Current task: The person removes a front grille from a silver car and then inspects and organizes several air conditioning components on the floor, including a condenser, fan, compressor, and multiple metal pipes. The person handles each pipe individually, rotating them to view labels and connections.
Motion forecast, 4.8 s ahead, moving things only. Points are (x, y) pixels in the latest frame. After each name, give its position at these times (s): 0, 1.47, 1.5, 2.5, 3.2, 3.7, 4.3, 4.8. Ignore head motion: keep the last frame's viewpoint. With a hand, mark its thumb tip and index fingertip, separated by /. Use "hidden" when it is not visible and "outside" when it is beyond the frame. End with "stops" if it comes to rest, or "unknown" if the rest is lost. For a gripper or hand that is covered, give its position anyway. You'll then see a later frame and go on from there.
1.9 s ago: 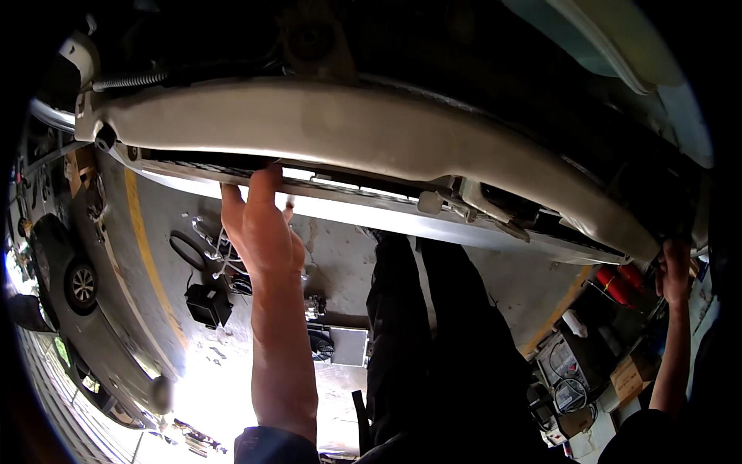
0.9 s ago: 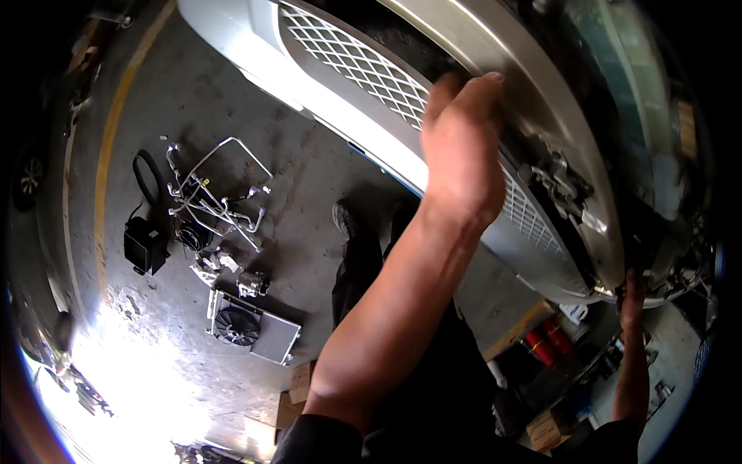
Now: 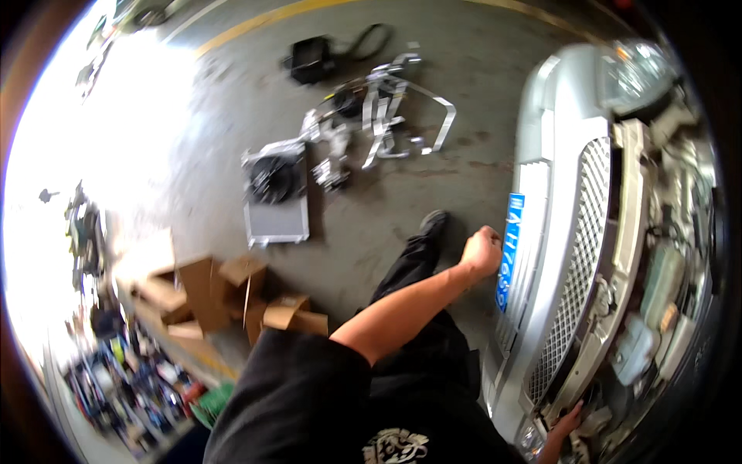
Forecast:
left hand: (496, 239)/(495, 236) (265, 289)/(268, 288) (266, 284)/(268, 284) (564, 372)/(563, 363) (568, 368)/(578, 366) (569, 370)/(579, 366) (577, 360)/(586, 365) (586, 341)/(597, 347)
right hand: (583, 400)/(575, 400) (450, 419)/(456, 417) (442, 422)/(447, 419) (577, 392)/(591, 387) (569, 402)/(581, 401) (566, 403)/(576, 399) (570, 403)/(581, 397) (575, 398)/(586, 394)

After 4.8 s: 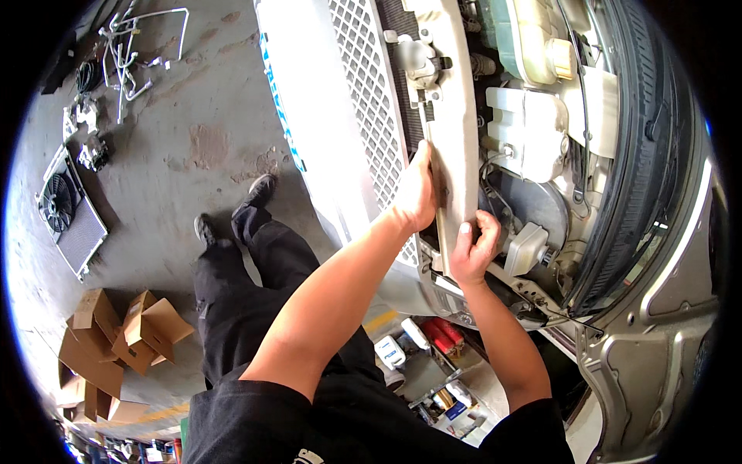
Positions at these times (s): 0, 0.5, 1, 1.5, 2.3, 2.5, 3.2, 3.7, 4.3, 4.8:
left hand: (426, 143)/(453, 147) (433, 145)/(458, 159) (434, 144)/(453, 158) (261, 246)/(263, 232) (167, 341)/(169, 342) (139, 335)/(143, 335) (154, 313)/(155, 308) (159, 311)/(160, 307) stops
right hand: (464, 226)/(477, 214) (467, 215)/(487, 203) (456, 216)/(480, 202) (447, 198)/(472, 189) (455, 187)/(475, 182) (455, 188)/(474, 184) (468, 183)/(482, 178) (468, 178)/(484, 170) stops

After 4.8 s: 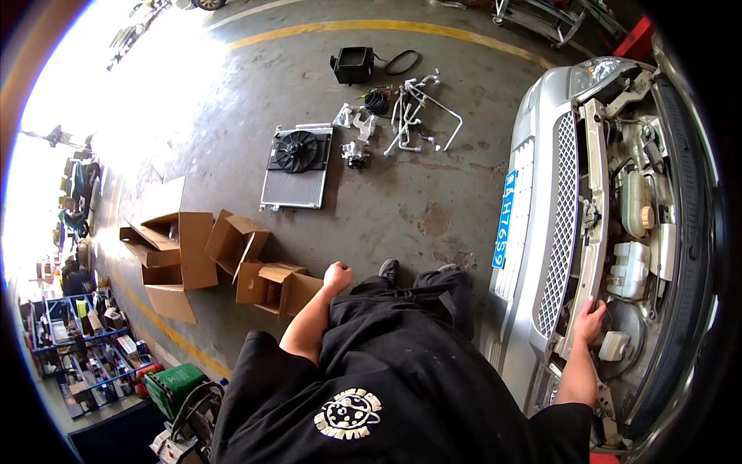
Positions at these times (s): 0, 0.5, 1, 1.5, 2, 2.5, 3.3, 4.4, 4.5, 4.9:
long bent aluminum AC pipe: (454, 114) (454, 114) (454, 114) (454, 114) (454, 114) (454, 114) (454, 114) (445, 75) (440, 65) (409, 59)
left hand: (349, 269)/(348, 270) (350, 270)/(349, 271) (355, 270)/(353, 271) (354, 270)/(352, 271) (337, 267)/(334, 261) (339, 262)/(336, 260) (385, 155)/(384, 157) (379, 139)/(374, 130) (379, 137)/(375, 129) (372, 127)/(360, 110)

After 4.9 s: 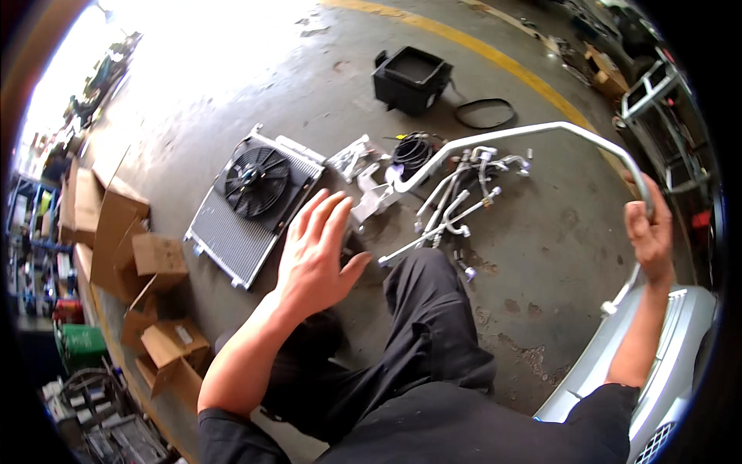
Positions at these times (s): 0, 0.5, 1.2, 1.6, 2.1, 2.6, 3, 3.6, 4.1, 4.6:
long bent aluminum AC pipe: (556, 125) (544, 127) (468, 109) (447, 126) (414, 167) (386, 163) (371, 173) (342, 181) (339, 183) (349, 178)
left hand: (360, 256)/(348, 200) (439, 363)/(418, 358) (422, 347)/(399, 344) (416, 345)/(395, 340) (418, 347)/(404, 346) (423, 352)/(405, 360) (401, 364)/(391, 367) (389, 366)/(391, 367) (384, 358)/(387, 367) (401, 347)/(392, 352)
right hand: (633, 207)/(628, 173) (670, 114)/(655, 69) (429, 306)/(412, 285) (400, 302)/(383, 303) (404, 305)/(390, 313) (399, 303)/(383, 309) (387, 314)/(375, 320) (381, 315)/(369, 321) (377, 320)/(366, 321) (381, 312)/(368, 310)

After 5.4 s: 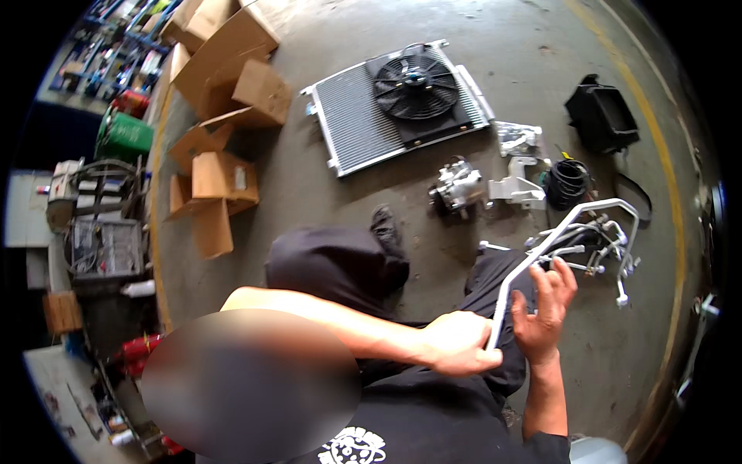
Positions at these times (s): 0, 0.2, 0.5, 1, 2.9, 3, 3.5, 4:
long bent aluminum AC pipe: (577, 210) (581, 209) (583, 190) (571, 179) (615, 251) (620, 260) (606, 287) (601, 286)
left hand: (496, 356)/(478, 349) (495, 358)/(475, 349) (495, 353)/(476, 345) (485, 346)/(472, 339) (471, 357)/(460, 343) (475, 359)/(463, 345) (491, 357)/(477, 342) (499, 364)/(489, 354)
right hand: (522, 295)/(534, 269) (520, 295)/(536, 267) (519, 305)/(499, 292) (487, 303)/(477, 292) (534, 291)/(519, 269) (542, 291)/(527, 269) (562, 299)/(549, 292) (571, 291)/(556, 289)

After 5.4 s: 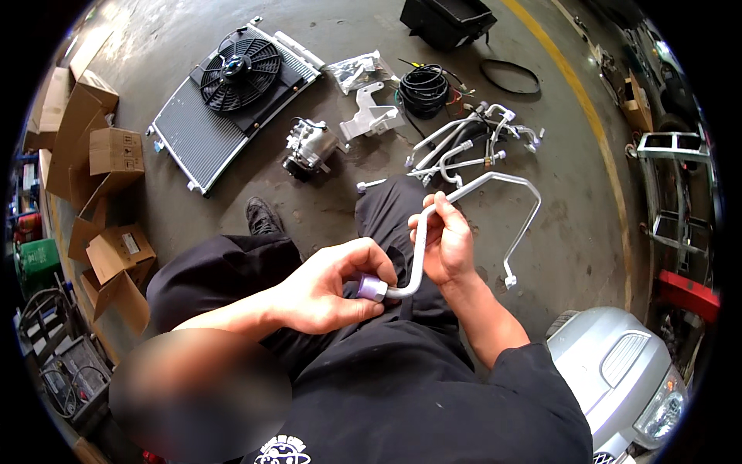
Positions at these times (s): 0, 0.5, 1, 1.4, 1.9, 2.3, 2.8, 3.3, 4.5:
long bent aluminum AC pipe: (485, 177) (532, 150) (531, 149) (528, 138) (519, 134) (510, 110) (500, 88) (494, 76) (478, 43)
left hand: (384, 310)/(389, 282) (377, 322)/(388, 303) (378, 327)/(391, 309) (377, 325)/(389, 305) (380, 326)/(386, 308) (383, 328)/(386, 311) (390, 319)/(389, 308) (387, 318)/(389, 308) (365, 307)/(363, 298)
right hand: (444, 195)/(429, 202) (464, 195)/(445, 198) (464, 197)/(443, 200) (452, 195)/(435, 203) (433, 200)/(421, 209) (428, 201)/(423, 215) unknown

